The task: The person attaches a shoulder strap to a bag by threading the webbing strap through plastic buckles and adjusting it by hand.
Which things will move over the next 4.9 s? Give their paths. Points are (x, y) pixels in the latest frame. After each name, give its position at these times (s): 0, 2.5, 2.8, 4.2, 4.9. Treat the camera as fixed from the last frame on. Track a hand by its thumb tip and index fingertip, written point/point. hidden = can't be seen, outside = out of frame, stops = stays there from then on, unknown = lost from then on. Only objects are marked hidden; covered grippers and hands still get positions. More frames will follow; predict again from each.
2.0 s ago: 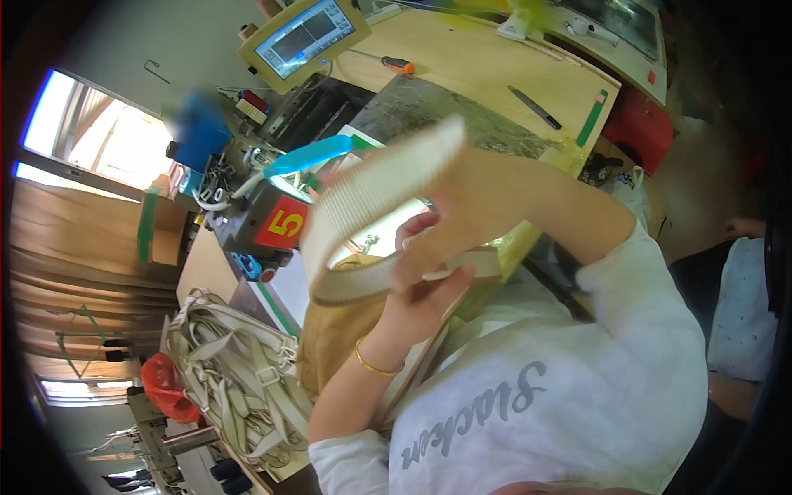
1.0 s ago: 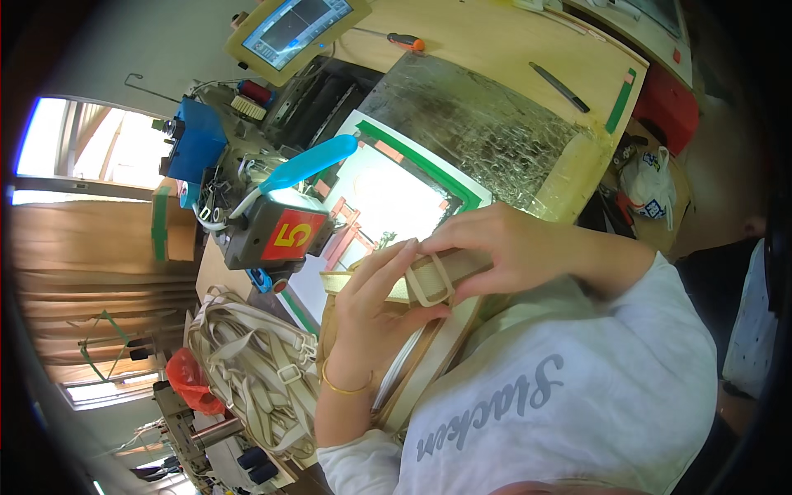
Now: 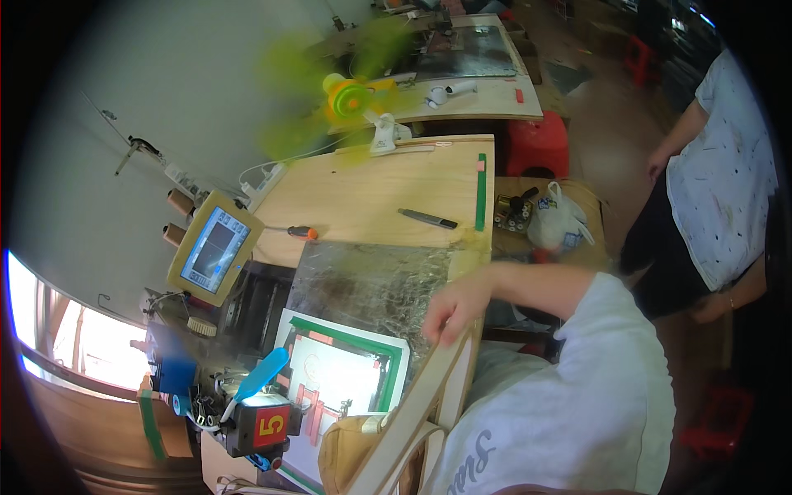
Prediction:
tan zippered bag: (364, 458) (364, 458) (364, 458) outside outside
cream webbing strap with tan edges: (408, 421) outside outside outside outside

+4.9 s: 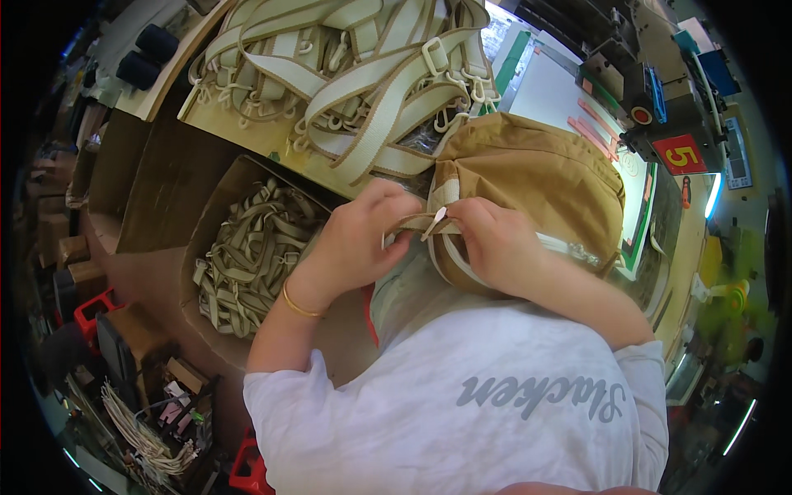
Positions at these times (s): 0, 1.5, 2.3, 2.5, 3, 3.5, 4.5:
cream webbing strap with tan edges: (421, 225) (414, 247) (414, 244) (413, 250) (434, 258) (448, 259) (559, 298)
left hand: (414, 242)/(421, 208) (348, 249)/(368, 224) (385, 259)/(396, 236) (390, 271)/(392, 265) (408, 258)/(401, 257) (299, 291)/(289, 274) (145, 260)/(132, 238)
right hand: (465, 229)/(453, 216) (452, 244)/(467, 244) (455, 235)/(467, 237) (452, 240)/(464, 241) (451, 256)/(455, 260) (567, 271)/(559, 270) (689, 316)/(692, 306)

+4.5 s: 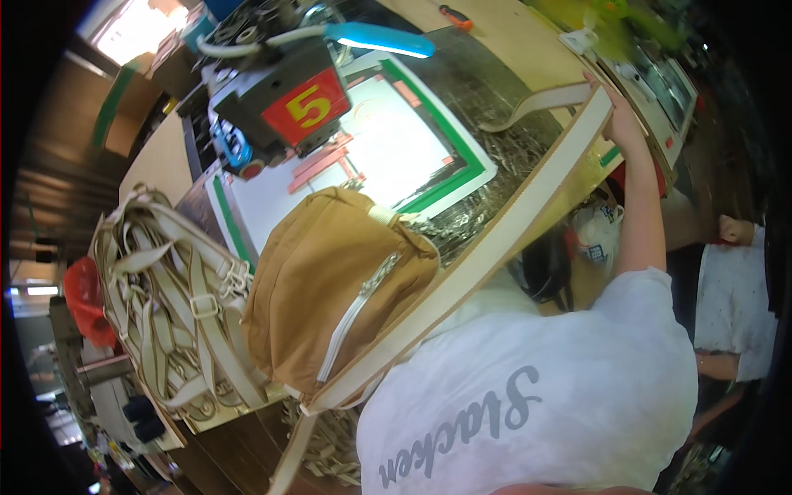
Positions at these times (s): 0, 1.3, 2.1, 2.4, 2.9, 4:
cream webbing strap with tan edges: (452, 287) outside (350, 321) (397, 350) (394, 347) (358, 292)
cream plastic slider buckle: hidden (113, 451) (256, 298) (303, 269) (317, 275) (292, 290)
left hand: outside (122, 483)/(95, 413) (279, 366)/(218, 235) (338, 326)/(205, 248) (354, 322)/(270, 242) (307, 351)/(269, 249)
right hand: (595, 89)/(587, 76) (626, 17)/outside (313, 266)/(285, 252) (320, 250)/(296, 241) (339, 251)/(311, 238) (308, 271)/(308, 275)

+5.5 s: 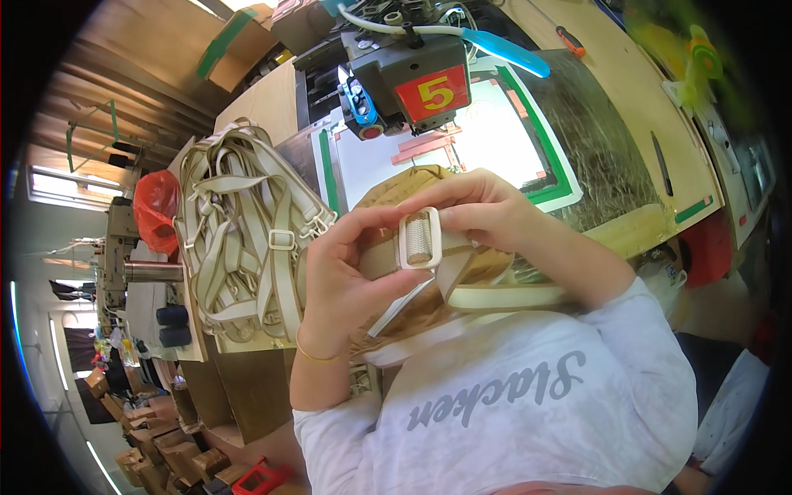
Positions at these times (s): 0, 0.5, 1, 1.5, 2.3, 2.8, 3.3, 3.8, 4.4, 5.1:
tan zippered bag: (427, 278) (427, 278) (427, 278) (427, 278) (427, 278) (427, 278) (427, 278) (392, 279) (405, 259) (430, 251)
cream webbing strap with tan edges: (455, 262) (460, 271) (465, 280) (460, 283) (414, 255) (317, 366) (345, 352) (348, 364) (345, 424) (409, 349)
cream plastic slider buckle: (420, 239) (428, 261) (429, 261) (431, 259) (373, 237) (170, 452) (267, 395) (233, 482) outside hidden
left hand: (424, 275)/(401, 212) (423, 289)/(417, 235) (439, 289)/(422, 236) (447, 282)/(416, 219) (377, 255)/(353, 219) (173, 465)/(163, 442) (271, 397)/(262, 384) (334, 386)/(332, 390) outside (386, 339)/(373, 321)
right hand: (437, 226)/(403, 210) (455, 247)/(439, 235) (458, 232)/(454, 228) (446, 234)/(444, 221) (420, 292)/(396, 247) (675, 158)/(670, 112) (420, 346)/(381, 326) (376, 349)/(359, 338) (383, 341)/(372, 340) (303, 367)/(313, 359)

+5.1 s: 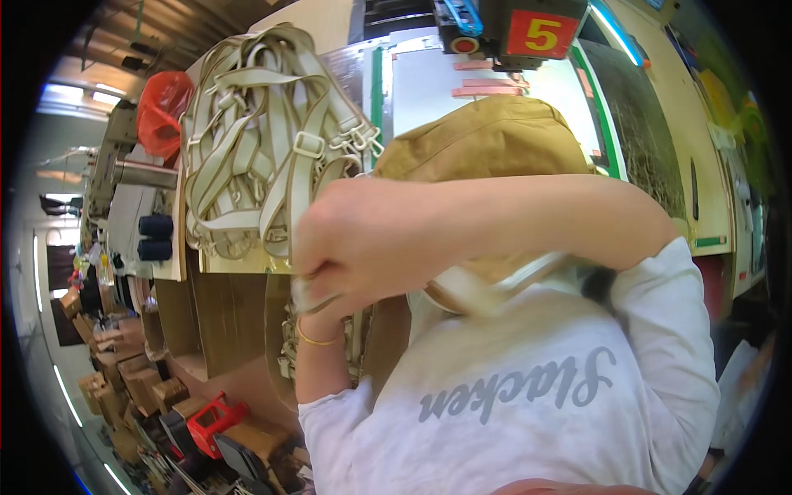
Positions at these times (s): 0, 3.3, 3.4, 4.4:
cream webbing strap with tan edges: (452, 291) (412, 206) (409, 208) (373, 252)
cream plastic slider buckle: hidden (275, 289) (275, 293) (213, 277)
left hand: (416, 277)/(405, 254) (295, 278)/(274, 275) (293, 281)/(274, 277) (226, 283)/(203, 272)
right hand: (327, 291)/(339, 283) (552, 195)/(540, 160) (542, 194)/(533, 163) (665, 169)/(659, 138)

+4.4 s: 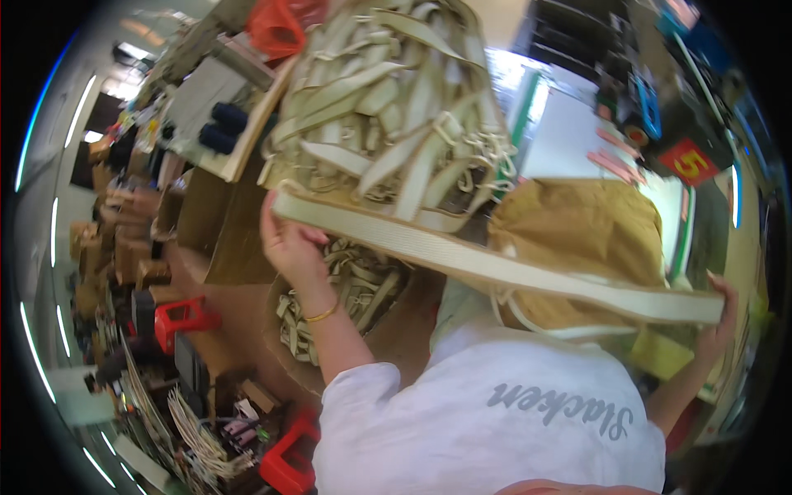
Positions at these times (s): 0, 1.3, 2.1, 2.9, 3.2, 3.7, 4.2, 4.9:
cream webbing strap with tan edges: (476, 262) (594, 297) (547, 319) (488, 315) (449, 310) (471, 286) (486, 288) (487, 280)
cream plastic slider buckle: (280, 202) (183, 205) (384, 259) (363, 323) (400, 306) (441, 266) (454, 277) (451, 290)
left hand: (292, 214)/(271, 192) (197, 211)/(208, 168) (410, 265)/(414, 244) (401, 309)/(393, 261) (433, 313)/(433, 301) (463, 269)/(465, 264) (480, 277)/(477, 269) (475, 282)/(476, 275)
right hand: (712, 308)/(718, 280) (653, 347)/(663, 345) (642, 382)/(654, 369) (534, 365)/(537, 349) (484, 299)/(488, 288) (503, 292)/(499, 286) stops

